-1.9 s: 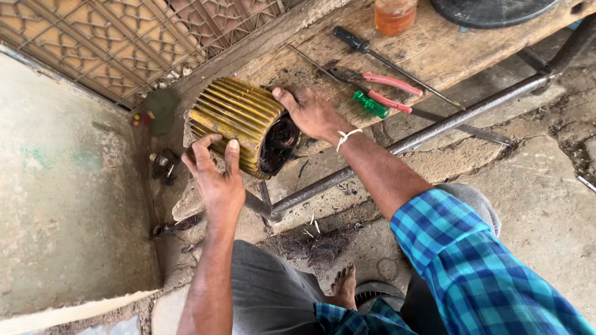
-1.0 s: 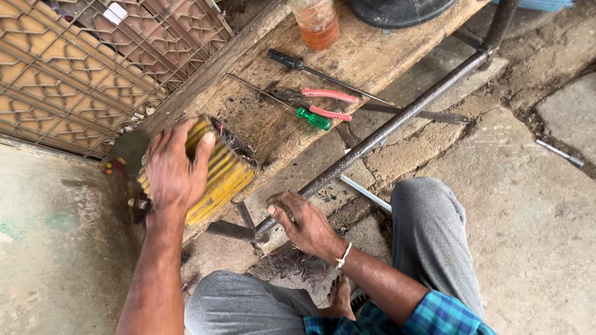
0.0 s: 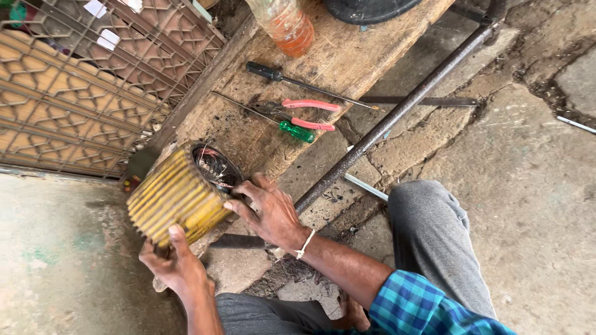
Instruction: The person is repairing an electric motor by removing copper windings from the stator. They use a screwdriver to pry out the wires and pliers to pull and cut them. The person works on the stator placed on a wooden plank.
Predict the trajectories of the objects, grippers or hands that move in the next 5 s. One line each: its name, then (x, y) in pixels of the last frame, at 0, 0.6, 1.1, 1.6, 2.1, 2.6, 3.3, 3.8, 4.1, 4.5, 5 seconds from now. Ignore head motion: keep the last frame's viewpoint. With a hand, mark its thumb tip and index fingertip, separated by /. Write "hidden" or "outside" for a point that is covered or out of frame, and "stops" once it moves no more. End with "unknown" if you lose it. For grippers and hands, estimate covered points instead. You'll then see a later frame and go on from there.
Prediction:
yellow finned motor stator: (184, 195) (188, 174) (225, 148) (225, 153) (224, 156) (226, 152) (223, 161) (223, 160) (223, 163) (223, 160) (215, 162)
green-handled screwdriver: (266, 118) (266, 118) (266, 118) (276, 128) (296, 174) (310, 236) (291, 252) (293, 245) (300, 234) (289, 214) (310, 241)
left hand: (182, 227)/(157, 239) (138, 164)/(127, 165) (229, 122)/(198, 95) (210, 121)/(178, 106) (183, 126)/(142, 137) (192, 123)/(158, 129) (201, 137)/(168, 130) (202, 135)/(169, 130) (202, 137)/(170, 132) (201, 133)/(172, 130) (208, 139)/(183, 119)
right hand: (224, 203)/(233, 189) (189, 291)/(186, 275) (300, 142)/(293, 123) (313, 145)/(285, 129) (313, 200)/(315, 189) (345, 267)/(347, 270) (322, 293)/(327, 302) (335, 299)/(322, 280) (325, 267)/(327, 256) (296, 224)/(295, 215) (353, 281)/(351, 281)

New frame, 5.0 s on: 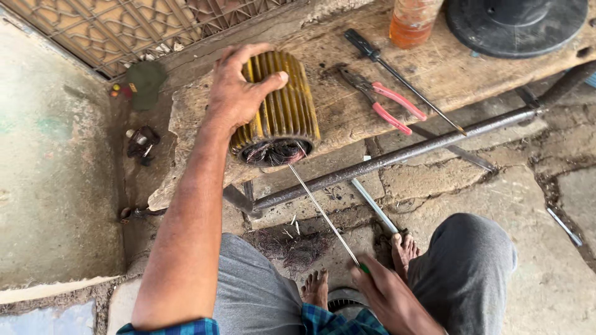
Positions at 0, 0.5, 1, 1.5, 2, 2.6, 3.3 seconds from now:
green-handled screwdriver: (331, 223) (345, 213) (346, 197) (345, 187) (346, 189) (349, 182) (360, 184)
left hand: (283, 83)/(266, 50) (288, 86)/(250, 47) (282, 92)/(254, 48) (279, 92)/(253, 50) (280, 91)/(254, 50) (277, 96)/(256, 55) (271, 83)/(237, 54)
right hand: (355, 275)/(348, 275) (393, 266)/(388, 240) (395, 239)/(379, 209) (397, 224)/(380, 205) (395, 220)/(391, 203) (386, 204)/(372, 207) (406, 213)/(407, 196)

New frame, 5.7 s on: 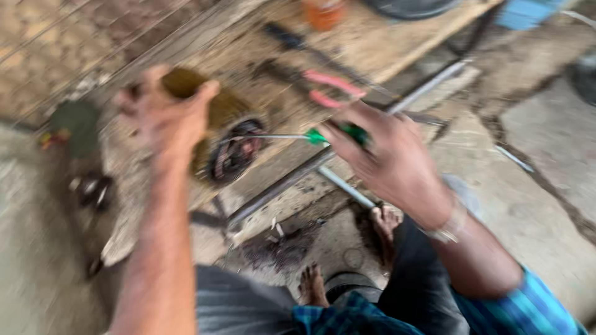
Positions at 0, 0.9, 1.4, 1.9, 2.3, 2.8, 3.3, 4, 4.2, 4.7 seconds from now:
yellow finned motor stator: (216, 128) hidden hidden (210, 132) (209, 126) (206, 126) (207, 125) (197, 127) (193, 128) (180, 127)
green-handled screwdriver: (298, 137) hidden hidden (249, 96) stops
red-handled pliers: (315, 86) (315, 86) (313, 97) (311, 108) (293, 192) (260, 174) (254, 172) (251, 178) (240, 172) (234, 175)
right hand: (323, 138)/(324, 126) (386, 217)/(381, 201) unknown

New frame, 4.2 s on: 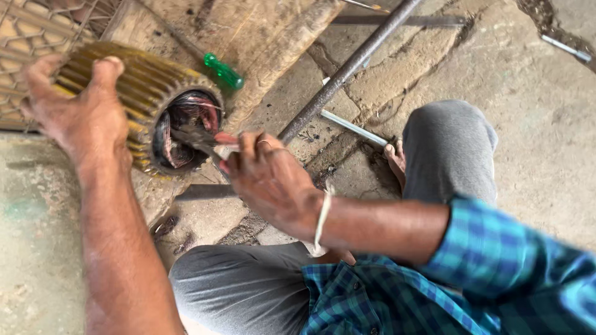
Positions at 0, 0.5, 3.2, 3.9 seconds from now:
yellow finned motor stator: (147, 107) (135, 108) (156, 115) (133, 124)
red-handled pliers: (214, 145) (215, 148) (217, 142) (203, 152)
left hand: (115, 80)/(63, 64) (98, 79)/(67, 78) (114, 87)/(64, 79) (89, 92)/(55, 85)
right hand: (255, 165)/(234, 148) (237, 174)/(240, 181) (222, 159)/(233, 148) (221, 174)/(220, 153)

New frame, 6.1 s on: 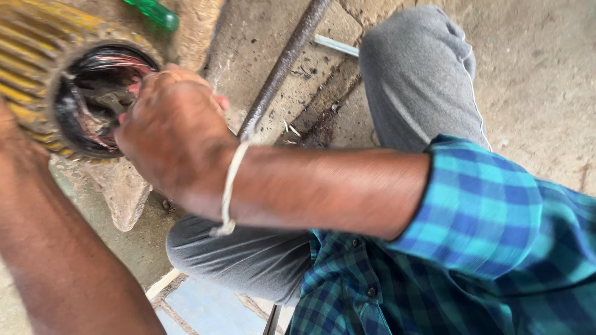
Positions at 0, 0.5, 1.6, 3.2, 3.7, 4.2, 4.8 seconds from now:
yellow finned motor stator: hidden (73, 66) (91, 45) hidden hidden (118, 6) (107, 38)
green-handled screwdriver: (140, 6) (140, 6) (140, 6) hidden hidden (279, 36) (284, 47)
red-handled pliers: (130, 100) (147, 92) (162, 103) hidden hidden hidden outside
right hand: (177, 134)/(173, 107) (175, 149)/(161, 106) (168, 119)/(206, 130) unknown

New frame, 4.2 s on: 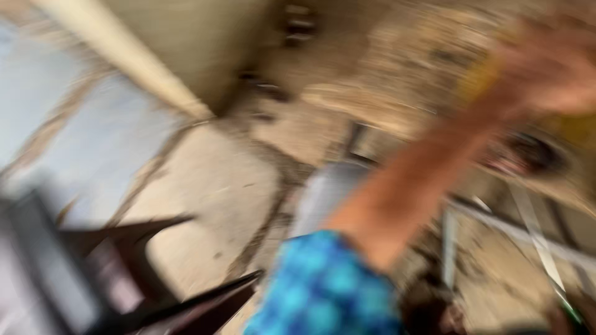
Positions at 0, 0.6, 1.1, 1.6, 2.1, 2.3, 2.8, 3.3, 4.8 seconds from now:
yellow finned motor stator: (531, 116) (519, 117) (514, 118) (528, 117) (526, 113) (527, 112) (513, 104) (501, 108) (484, 106)
green-handled screwdriver: (549, 265) (525, 259) (543, 254) (527, 249) (501, 239) (508, 239) (471, 224) (490, 271) (390, 234)
left hand: outside outside/(569, 55) (575, 106)/(561, 39) (590, 117)/outside (572, 111)/(589, 38) (577, 109)/(591, 36) (550, 92)/(541, 25) (540, 74)/(533, 14) (494, 50)/(499, 19)
right hand: (512, 254)/(523, 243) (563, 333)/(566, 311) (593, 325)/(581, 307) (576, 311)/(561, 299) (540, 296)/(531, 296) (543, 305)/(535, 297) (500, 265)/(482, 262) outside/(505, 329) (367, 279)/(360, 270)

